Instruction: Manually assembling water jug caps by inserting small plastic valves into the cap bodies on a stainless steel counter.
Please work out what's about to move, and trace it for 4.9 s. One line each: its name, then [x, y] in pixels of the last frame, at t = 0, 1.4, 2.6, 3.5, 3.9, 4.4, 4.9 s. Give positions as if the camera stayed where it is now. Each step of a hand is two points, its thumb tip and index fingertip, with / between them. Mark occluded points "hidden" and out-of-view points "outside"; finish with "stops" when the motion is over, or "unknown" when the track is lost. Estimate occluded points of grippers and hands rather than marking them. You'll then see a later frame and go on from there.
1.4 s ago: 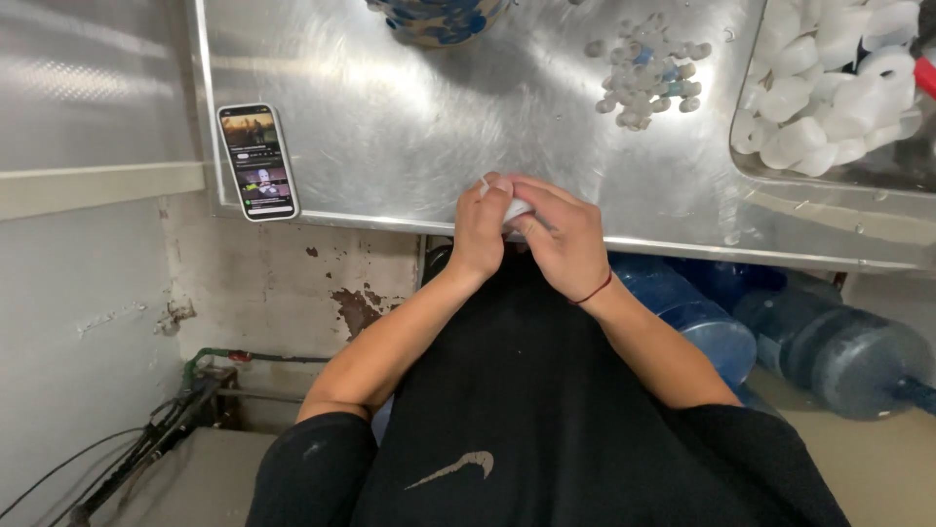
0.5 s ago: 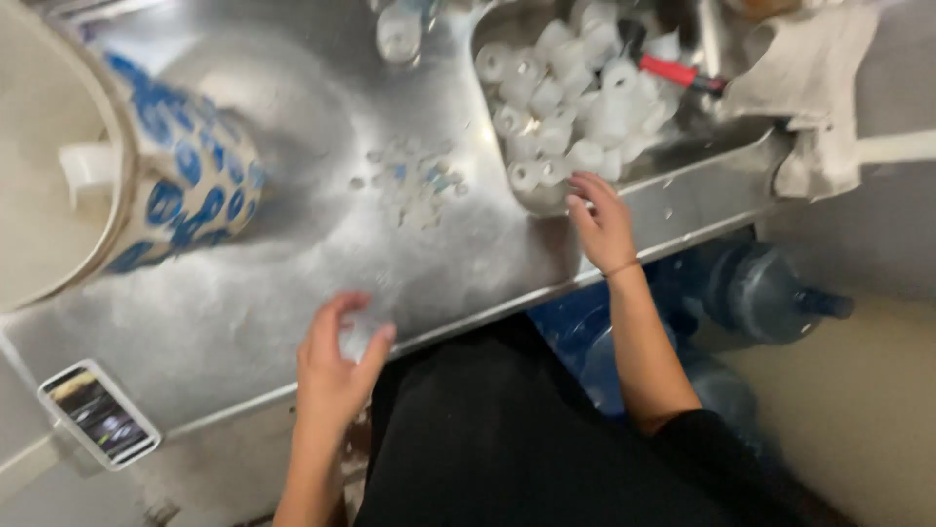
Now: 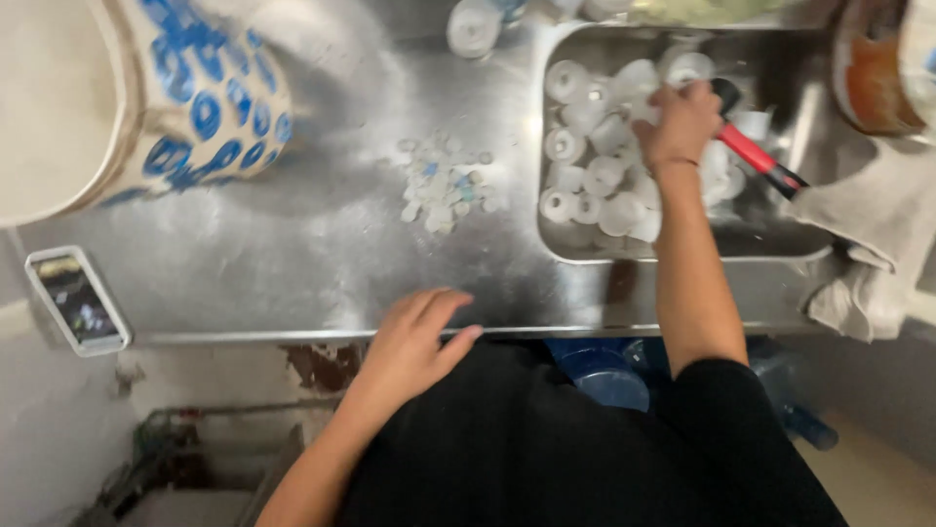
white plastic jug cap: [665, 100] [307, 329] hidden hidden hidden hidden hidden
white plastic jug cap: hidden hidden hidden [414, 276] [336, 295] [283, 342] [161, 450]
small translucent plastic valve: hidden [449, 116] [449, 116] [447, 121] [407, 244] hidden hidden
left hand: [476, 332]/[471, 299] [314, 318]/[327, 332] [376, 325]/[350, 287] [449, 286]/[414, 247] [311, 283]/[346, 287] [267, 302]/[312, 333] [229, 475]/[119, 439]
right hand: [632, 127]/[650, 107] [295, 366]/[324, 320] [533, 269]/[535, 258] [446, 128]/[465, 120] [394, 242]/[398, 228] [267, 364]/[266, 315] [348, 340]/[356, 315]

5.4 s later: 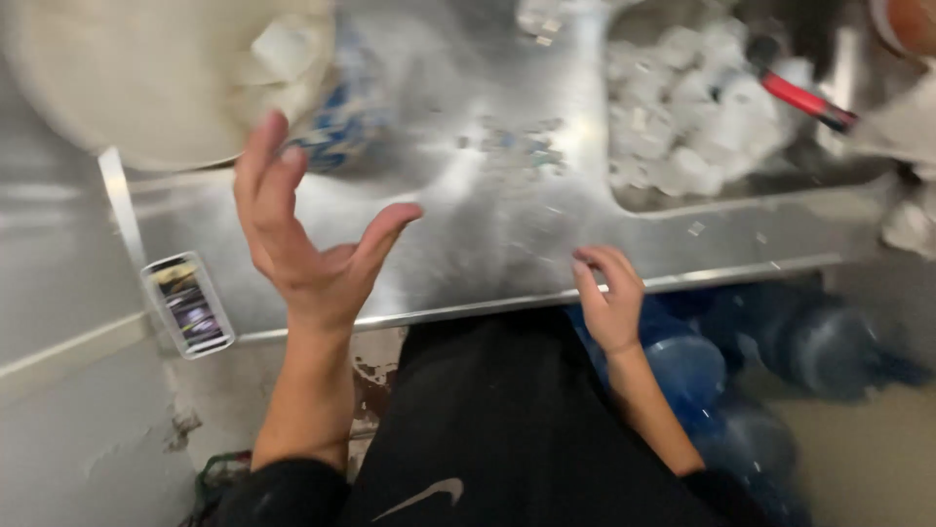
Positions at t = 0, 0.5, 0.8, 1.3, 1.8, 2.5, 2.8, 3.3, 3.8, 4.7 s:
white plastic jug cap: hidden [724, 58] [730, 48] [473, 234] [387, 265] [348, 323] [318, 345] hidden hidden hidden
white plastic jug cap: hidden hidden hidden hidden hidden hidden hidden hidden [674, 40] [463, 276]
small translucent plastic valve: [432, 105] [432, 105] [432, 105] [438, 108] [413, 266] hidden hidden hidden hidden hidden
left hand: [423, 213]/[296, 162] [581, 253]/[564, 220] [598, 231]/[585, 198] [490, 246]/[459, 204] [364, 247]/[401, 256] [355, 295]/[393, 308] [344, 347]/[309, 307] [364, 236]/[287, 200] [560, 246]/[533, 202] [458, 267]/[454, 278]
right hand: [583, 262]/[580, 253] [675, 89]/[669, 87] [696, 110]/[700, 88] [441, 113]/[434, 98] [410, 270]/[415, 258] [340, 330]/[334, 304] [399, 314]/[395, 268] [595, 223]/[588, 215] [661, 42]/[658, 39] [474, 114]/[470, 108]

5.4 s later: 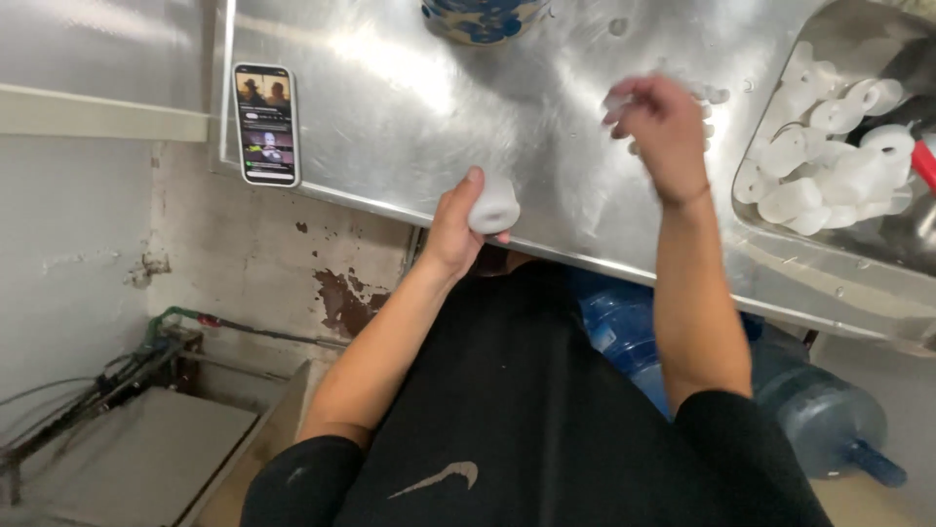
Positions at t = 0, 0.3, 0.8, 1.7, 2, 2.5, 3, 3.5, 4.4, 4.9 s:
white plastic jug cap: [493, 206] [502, 199] [498, 215] outside hidden hidden hidden hidden hidden hidden
white plastic jug cap: hidden hidden hidden outside [830, 75] [739, 148] [578, 163] [542, 193] [480, 221] [513, 197]
small translucent plastic valve: [614, 111] [498, 218] hidden hidden hidden hidden hidden hidden hidden hidden
small translucent plastic valve: [617, 26] [617, 26] [617, 26] [617, 26] [617, 26] [617, 26] [617, 26] [617, 26] [616, 35] [515, 214]
left hand: [479, 170]/[509, 196] [495, 162]/[508, 194] [488, 183]/[514, 205] [689, 172]/[686, 144] [785, 222]/[781, 205] [704, 181]/[729, 134] [587, 182]/[587, 155] [559, 214]/[544, 193] [486, 208]/[471, 240] [527, 174]/[533, 191]
right hand: [618, 116]/[610, 94] [500, 218]/[513, 209] [486, 216]/[495, 191] [780, 188]/[778, 179] [818, 80]/[826, 65] [690, 177]/[700, 147] [567, 190]/[569, 157] [547, 205]/[533, 176] [600, 40]/[623, 33] [528, 209]/[521, 200]

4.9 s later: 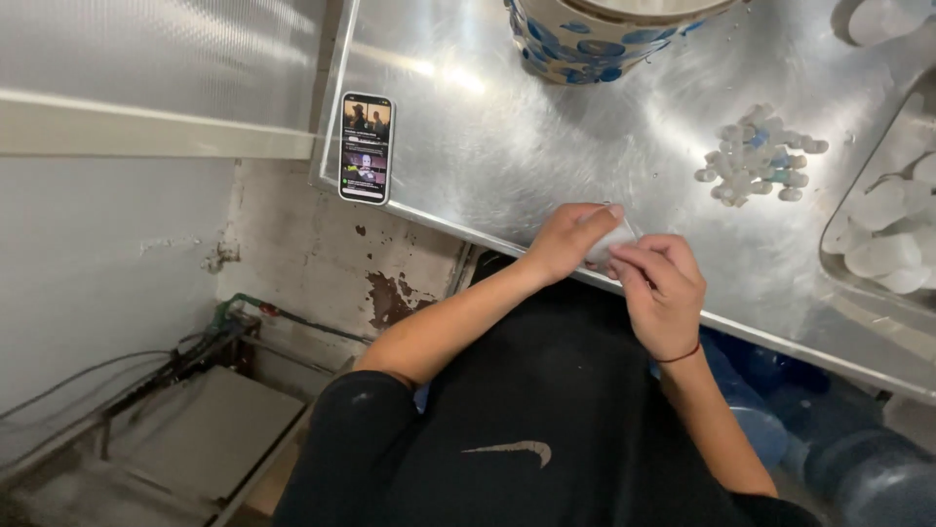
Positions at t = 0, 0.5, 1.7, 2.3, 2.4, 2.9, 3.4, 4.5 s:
white plastic jug cap: [611, 243] [631, 258] outside hidden hidden hidden hidden hidden
white plastic jug cap: hidden hidden hidden outside outside [790, 217] [665, 224] [644, 219]
small translucent plastic valve: hidden hidden hidden [843, 134] [843, 134] [808, 116] [773, 97] hidden
left hand: [616, 215]/[618, 230] [644, 242]/[630, 263] [888, 195]/[816, 150] [806, 296]/[789, 266] [825, 324]/[812, 295] [805, 247]/[782, 183] [679, 220]/[663, 219] [650, 210]/[644, 229]
right hand: [624, 254]/[618, 246] [621, 271]/[649, 233] [827, 269]/[822, 254] outside [915, 175]/[902, 174] [827, 191]/[817, 203] [778, 98]/[783, 91] [636, 225]/[646, 198]

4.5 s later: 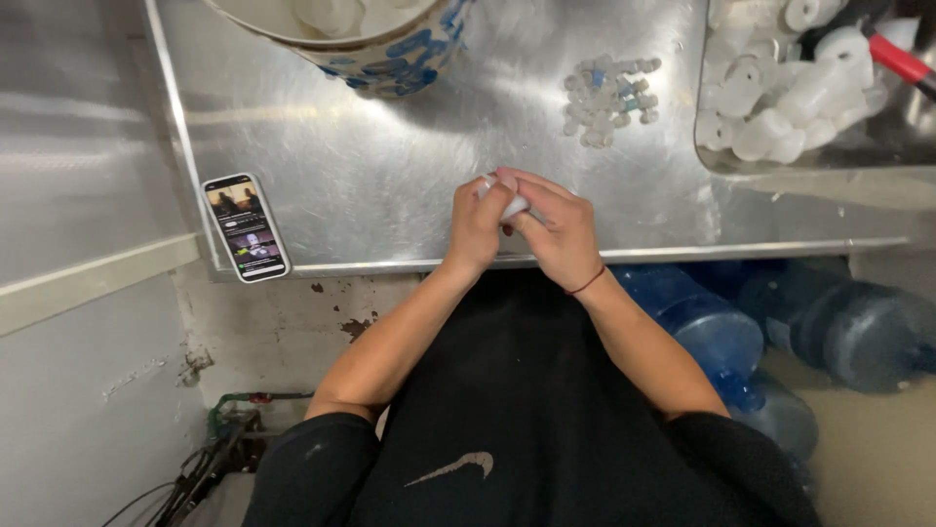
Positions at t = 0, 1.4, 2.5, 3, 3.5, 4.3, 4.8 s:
white plastic jug cap: hidden [717, 107] [569, 187] [505, 213] [386, 94] hidden hidden
white plastic jug cap: hidden [846, 47] [846, 47] [846, 47] [846, 47] [826, 44] [597, 168]
left hand: [515, 188]/[520, 207] [695, 165]/[660, 133] [561, 171]/[565, 191] [493, 198]/[502, 220] [465, 143]/[235, 137] [688, 205]/[677, 175] [618, 165]/[589, 141]
right hand: [501, 210]/[500, 182] [731, 125]/[744, 87] [576, 204]/[608, 188] [507, 220]/[503, 194] [629, 189]/[629, 168] [798, 55]/[852, 20] [683, 67]/[683, 42]

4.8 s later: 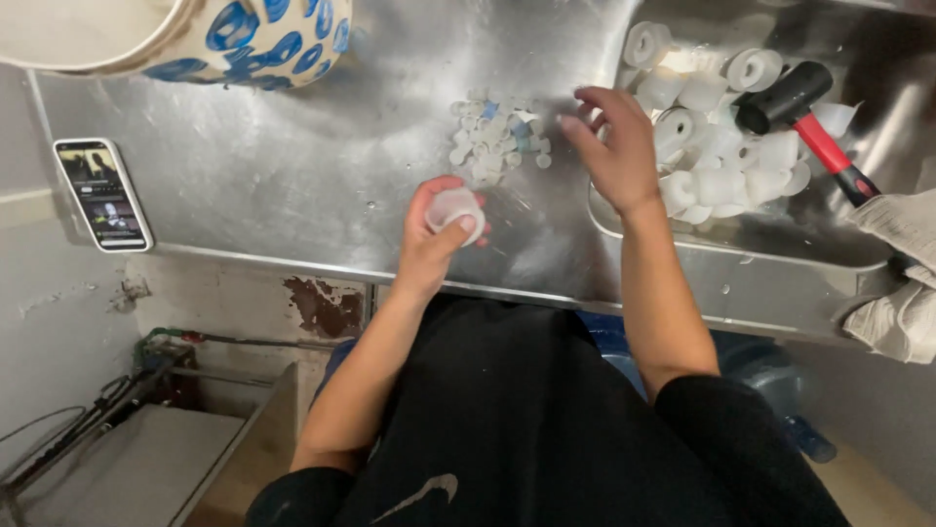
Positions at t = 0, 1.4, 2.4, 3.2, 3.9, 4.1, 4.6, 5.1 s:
white plastic jug cap: [455, 215] [322, 268] outside hidden hidden hidden hidden hidden
white plastic jug cap: hidden hidden hidden [565, 199] [389, 212] [392, 222] [316, 258] outside
small translucent plastic valve: hidden hidden hidden hidden [461, 220] [389, 247] hidden hidden
left hand: [473, 218]/[458, 183] [319, 235]/[337, 268] [361, 239]/[274, 170] [575, 252]/[544, 168] [359, 191]/[408, 208] [376, 194]/[404, 223] [309, 225]/[342, 258] [161, 200]/outside
right hand: [573, 123]/[578, 95] [297, 281]/[305, 240] [605, 257]/[602, 244] [660, 176]/[644, 161] [457, 215]/[465, 200] [389, 252]/[402, 227] [292, 265]/[299, 238] [449, 276]/[459, 252]

